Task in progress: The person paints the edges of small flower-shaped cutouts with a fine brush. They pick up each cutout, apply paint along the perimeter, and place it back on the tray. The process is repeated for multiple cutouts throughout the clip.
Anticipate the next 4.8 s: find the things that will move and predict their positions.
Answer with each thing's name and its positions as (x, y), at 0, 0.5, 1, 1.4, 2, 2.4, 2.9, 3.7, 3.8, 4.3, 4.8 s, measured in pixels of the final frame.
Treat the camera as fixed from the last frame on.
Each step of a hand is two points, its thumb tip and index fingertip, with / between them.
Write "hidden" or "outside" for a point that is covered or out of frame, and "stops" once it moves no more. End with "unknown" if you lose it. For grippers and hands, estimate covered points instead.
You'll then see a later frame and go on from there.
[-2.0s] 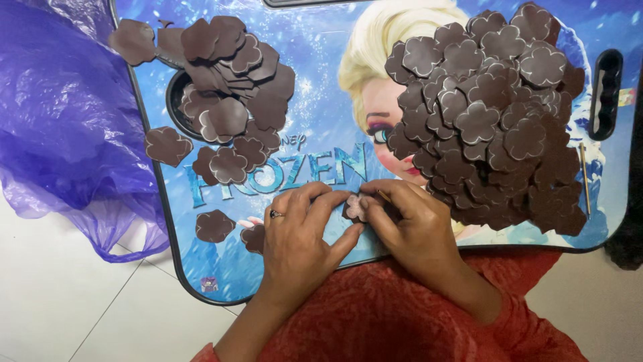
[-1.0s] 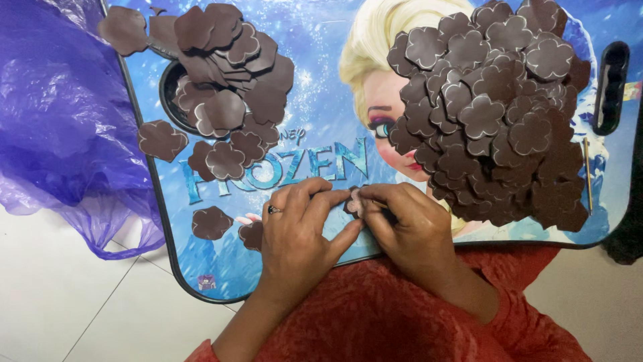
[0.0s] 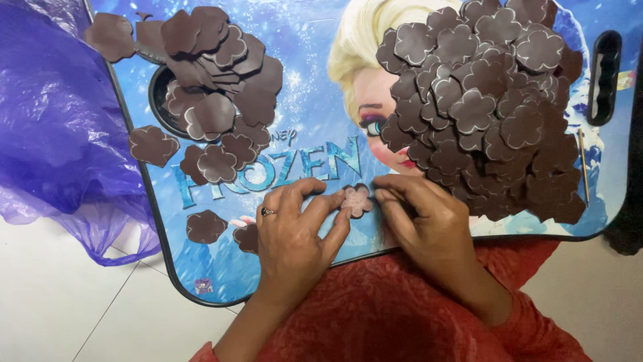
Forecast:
pink flower template: (356, 200) (414, 221) (355, 247) (386, 210) (409, 190) (378, 219) (376, 217) (347, 243) stops
small brown flower cutout: (356, 200) (414, 218) (345, 245) (350, 237) (373, 213) (339, 241) (343, 245) (338, 246) (340, 248) stops
thin gold brush: (404, 204) (456, 229) (395, 256) (421, 251) (446, 231) (414, 254) (415, 246) (389, 253) stops
left hand: (344, 220)/(339, 206) (399, 234)/(394, 214) (342, 269)/(327, 236) (358, 268)/(326, 220) (380, 235)/(346, 199) (321, 258)/(310, 227) (314, 249)/(317, 218) (319, 254)/(317, 234) (321, 255)/(319, 235) (321, 254)/(320, 235) (329, 253)/(323, 236)
right hand: (383, 204)/(381, 188) (432, 238)/(439, 213) (366, 265)/(374, 228) (391, 232)/(407, 194) (416, 209)/(430, 167) (386, 242)/(394, 202) (387, 235)/(391, 197) (365, 259)/(364, 225) stops

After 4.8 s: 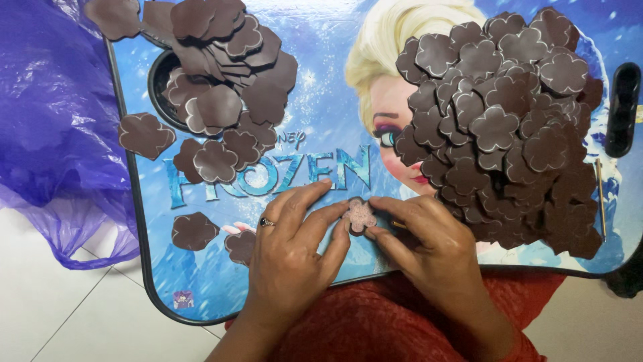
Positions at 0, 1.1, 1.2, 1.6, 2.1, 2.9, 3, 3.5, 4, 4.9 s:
left hand: (343, 222)/(341, 204) (341, 222)/(343, 205) (341, 223)/(343, 205) (340, 222)/(342, 205) (341, 231)/(352, 205) (339, 232)/(349, 213) (339, 234)/(349, 212) (341, 231)/(335, 215) (343, 226)/(337, 217) (324, 226)/(331, 203)
right hand: (371, 233)/(377, 200) (373, 238)/(378, 205) (374, 239)/(379, 206) (372, 235)/(377, 202) (374, 237)/(381, 201) (377, 221)/(382, 207) (377, 222)/(382, 208) (377, 222)/(381, 209) (377, 217)/(381, 205) (374, 223)/(384, 208)

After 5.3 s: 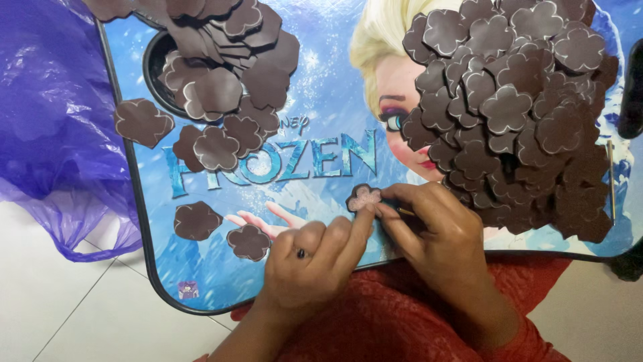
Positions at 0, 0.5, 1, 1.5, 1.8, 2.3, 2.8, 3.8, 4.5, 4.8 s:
thin gold brush: (406, 211) (444, 207) (411, 224) (403, 228) (402, 227) (396, 229) (399, 218) (415, 210) (416, 219) (421, 212)
left hand: (345, 230)/(362, 202) (349, 243)/(362, 207) (356, 250)/(359, 219) (359, 246)/(357, 232) (361, 246)/(357, 230) (358, 248)/(356, 235) (359, 247)/(358, 212) (357, 248)/(362, 213) (351, 248)/(363, 211) (353, 243)/(363, 209)
right hand: (380, 208)/(391, 196) (466, 199)/(435, 197) (391, 213)/(387, 210) (380, 217)/(376, 215) (380, 215)/(380, 211) (375, 220)/(372, 217) (384, 211)/(385, 208) (396, 201)/(399, 202) (402, 209)/(404, 213) (407, 201)/(412, 203)

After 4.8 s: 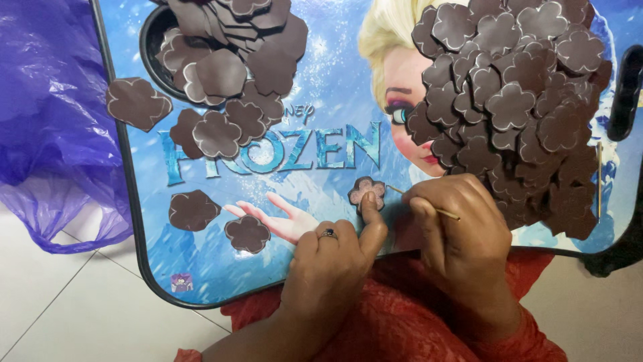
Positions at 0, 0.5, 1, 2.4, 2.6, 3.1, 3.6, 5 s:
thin gold brush: (425, 204) (422, 216) (415, 225) (421, 223) (417, 225) (405, 237) (410, 229) (393, 230)
left hand: (352, 235)/(363, 201) (351, 235)/(364, 202) (343, 234)/(365, 194) (342, 233)/(366, 194) (342, 232)/(366, 195) (343, 232)/(368, 191) (342, 235)/(368, 194) (355, 249)/(349, 252)
right hand: (411, 193)/(416, 195) (407, 206)/(412, 210) (402, 217)/(401, 219) (410, 214)/(412, 216) (405, 218)/(407, 218) (387, 226)/(388, 226) (395, 222)/(397, 222) (379, 224)/(378, 219)

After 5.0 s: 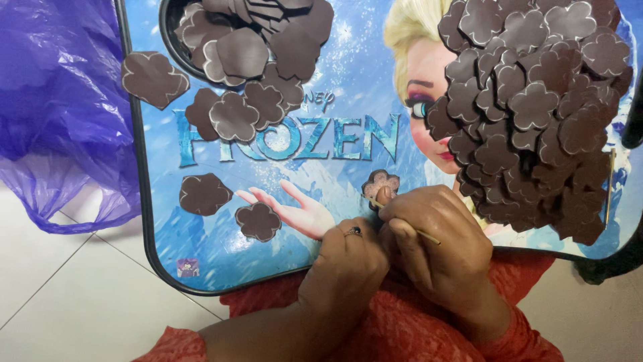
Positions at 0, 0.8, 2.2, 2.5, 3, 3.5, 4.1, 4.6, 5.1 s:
thin gold brush: (408, 223) (409, 228) (455, 220) (447, 216) (432, 217) (440, 206) (437, 212) (432, 218) (458, 193)
left hand: (362, 243)/(355, 245) (361, 249)/(354, 249) (365, 229)/(373, 198) (379, 203)/(379, 189) (377, 199)/(375, 193) (374, 202)/(376, 189) (373, 199)/(376, 186) (375, 200)/(376, 185) (379, 202)/(371, 168)
right hand: (394, 217)/(393, 211) (395, 220)/(395, 221) (455, 213)/(439, 212) (443, 209)/(433, 211) (420, 211)/(422, 211) (423, 198)/(428, 197) (417, 207)/(425, 202) (411, 211)/(416, 208) (456, 192)/(446, 187)

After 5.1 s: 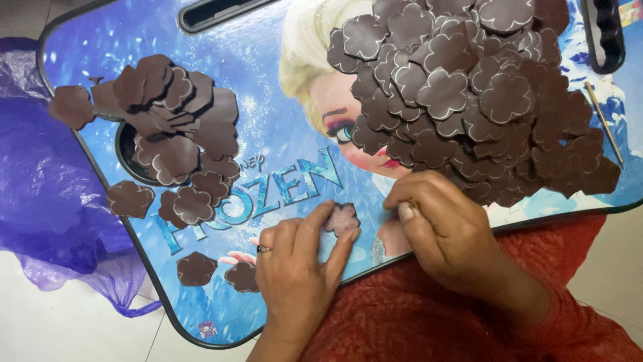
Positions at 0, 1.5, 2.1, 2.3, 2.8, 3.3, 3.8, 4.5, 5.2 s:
pink flower template: (343, 219) (324, 211) (369, 230) (352, 230) (336, 223) (339, 222) (377, 229) (345, 223) (344, 225)
small brown flower cutout: (336, 220) (485, 137) hidden hidden hidden hidden hidden hidden hidden
thin gold brush: (411, 205) hidden hidden (378, 241) (355, 230) (356, 228) (411, 236) (372, 215) (367, 221)
plain brown flower cutout: (218, 136) (218, 136) (218, 136) (218, 136) (218, 136) (212, 149) (342, 215) (345, 224) (348, 229)
left hand: (349, 232)/(325, 207) (316, 223)/(315, 208) (351, 244)/(347, 231) (346, 240)/(344, 224) (194, 183)/(181, 174) (215, 148)/(185, 141) (339, 234)/(317, 208) (345, 242)/(324, 214) (324, 241)/(325, 213)
right hand: (408, 204)/(398, 202) (513, 140)/(517, 123) (428, 222)/(428, 188) (365, 237)/(361, 214) (342, 227)/(341, 220) (346, 225)/(341, 220) (395, 231)/(384, 213) (355, 217)/(348, 198) (354, 221)/(343, 202)

